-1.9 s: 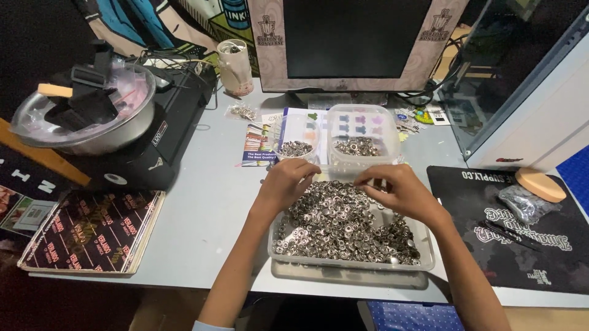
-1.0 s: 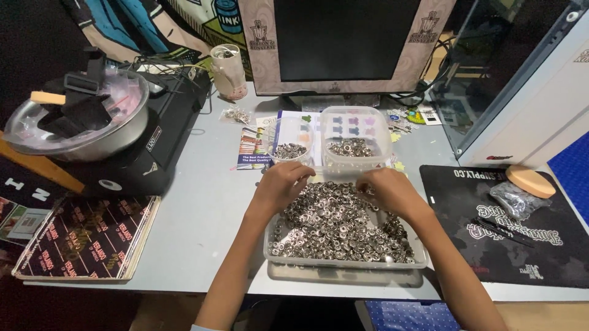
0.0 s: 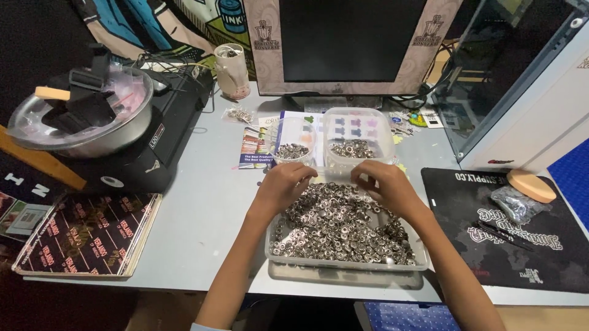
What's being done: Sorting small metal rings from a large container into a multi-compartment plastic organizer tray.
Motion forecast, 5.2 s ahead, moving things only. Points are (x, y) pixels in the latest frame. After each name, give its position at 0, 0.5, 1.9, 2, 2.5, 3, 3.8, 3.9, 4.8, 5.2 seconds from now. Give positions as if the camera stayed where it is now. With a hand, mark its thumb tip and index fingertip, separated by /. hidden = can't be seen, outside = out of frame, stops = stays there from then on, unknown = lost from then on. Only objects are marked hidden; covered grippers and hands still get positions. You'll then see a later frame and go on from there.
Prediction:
small silver metal ring: (355, 179) (359, 165) hidden hidden hidden hidden hidden hidden hidden hidden
small silver metal ring: hidden hidden hidden hidden hidden hidden (342, 195) (341, 192) (333, 194) (283, 146)
left hand: (308, 179)/(312, 178) (307, 180)/(311, 178) (306, 183)/(310, 180) (306, 183)/(310, 181) (307, 182)/(311, 180) (305, 183)/(310, 180) (307, 183)/(313, 180) (313, 187)/(320, 182) (328, 198)/(330, 193) (281, 147)/(280, 147)
right hand: (360, 183)/(353, 179) (364, 175)/(355, 163) (363, 157)/(361, 137) (357, 165)/(356, 153) (351, 217)/(359, 212) (356, 204)/(358, 203) (342, 200)/(339, 195) (343, 197)/(339, 191) (339, 200)/(336, 194) (342, 204)/(335, 192)

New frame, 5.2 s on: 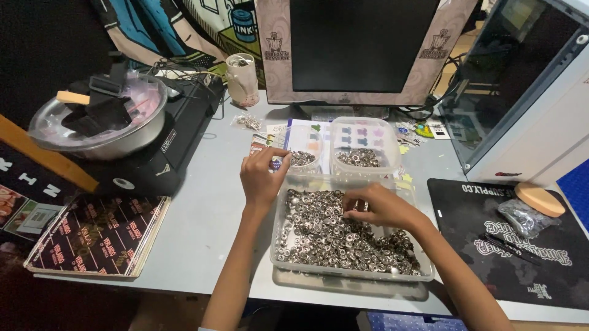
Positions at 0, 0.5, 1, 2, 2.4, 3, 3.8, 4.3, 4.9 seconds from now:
small silver metal ring: hidden hidden hidden hidden (343, 223) (344, 181) (300, 137) hidden hidden
left hand: (288, 156)/(287, 155) (312, 167)/(312, 158) (331, 204)/(330, 198) (339, 190)/(345, 185) (342, 188)/(349, 183) (347, 188)/(344, 177) (296, 141)/(298, 136) (331, 168)/(334, 166) (339, 185)/(338, 184)
right hand: (348, 214)/(340, 201) (334, 250)/(322, 220) (380, 252)/(370, 259) (346, 225)/(348, 226) (342, 228)/(345, 225) (349, 184)/(345, 178) (350, 215)/(356, 212) (353, 219)/(345, 211) (353, 215)/(343, 200)

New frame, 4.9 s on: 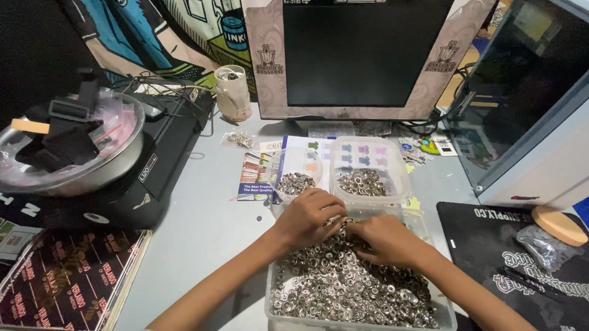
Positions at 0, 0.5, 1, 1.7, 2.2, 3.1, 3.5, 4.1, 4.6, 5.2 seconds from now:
small silver metal ring: hidden (346, 225) (348, 212) (300, 169) hidden hidden hidden hidden hidden hidden
small silver metal ring: hidden hidden hidden hidden hidden hidden (338, 276) (344, 215) (310, 176) hidden
left hand: (342, 218)/(342, 216) (347, 220)/(349, 216) (346, 215)/(350, 208) (297, 173)/(298, 167) (345, 223)/(350, 216) (344, 226)/(345, 222) (345, 225)/(346, 222) (349, 213)/(349, 207) (310, 180)/(313, 174) (333, 199)/(337, 196)
right hand: (359, 249)/(347, 230) (354, 233)/(343, 227) (356, 214)/(350, 213) (352, 236)/(345, 230) (348, 312)/(335, 298) (347, 274)/(344, 270) (349, 286)/(340, 277) (349, 232)/(349, 226) (345, 261)/(346, 255) (348, 283)/(345, 279)

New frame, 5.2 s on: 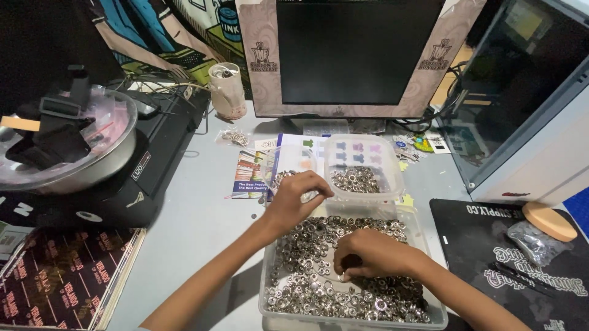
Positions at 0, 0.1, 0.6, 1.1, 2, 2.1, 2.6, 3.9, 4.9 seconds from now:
small silver metal ring: (341, 277) (341, 277) (343, 278) (344, 212) hidden hidden hidden hidden hidden
left hand: (327, 197)/(331, 193) (333, 196)/(343, 181) (337, 204)/(347, 192) (344, 212)/(348, 205) (345, 210)/(344, 200) (341, 205)/(343, 196) stops
right hand: (342, 279)/(339, 276) (344, 278)/(340, 275) (345, 284)/(341, 277) (339, 231)/(337, 227) (364, 198)/(362, 181) (345, 218)/(341, 214) (355, 244)/(344, 239) (349, 246)/(342, 243) (341, 248)/(336, 250)

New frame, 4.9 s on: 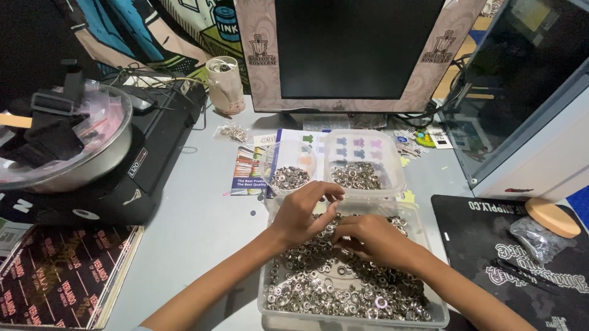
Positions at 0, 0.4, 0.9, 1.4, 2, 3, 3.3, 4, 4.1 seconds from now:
small silver metal ring: (333, 244) (332, 246) (347, 219) hidden hidden hidden hidden hidden hidden
small silver metal ring: hidden hidden hidden hidden (333, 254) (344, 201) hidden hidden hidden
right hand: (341, 246)/(335, 248) (335, 248)/(331, 248) (345, 219)/(345, 217) (354, 206)/(349, 198) (337, 256)/(336, 257) (348, 203)/(348, 201) (374, 182)/(380, 159) (343, 244)/(355, 247) (337, 240)/(345, 244)

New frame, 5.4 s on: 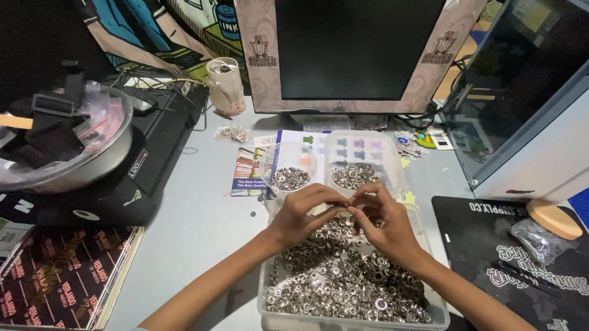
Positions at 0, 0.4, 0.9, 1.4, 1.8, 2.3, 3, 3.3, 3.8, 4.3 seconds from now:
small silver metal ring: hidden hidden (343, 240) (341, 229) (339, 224) (338, 222) (343, 214) (335, 205) (334, 213) hidden
left hand: (343, 209)/(347, 200) (290, 160)/(290, 151) (337, 207)/(338, 197) (342, 217)/(344, 210) (342, 213)/(344, 208) (340, 212)/(343, 207) (340, 216)/(345, 209) (333, 206)/(335, 201) (333, 214)/(332, 212) (335, 224)/(334, 220)
right hand: (351, 213)/(355, 199) (349, 243)/(356, 241) (343, 245)/(343, 243) (345, 232)/(343, 231) (344, 231)/(342, 228) (344, 229)/(343, 226) (346, 219)/(351, 202) (343, 221)/(350, 201) (353, 249)/(357, 247) (343, 269)/(343, 269)

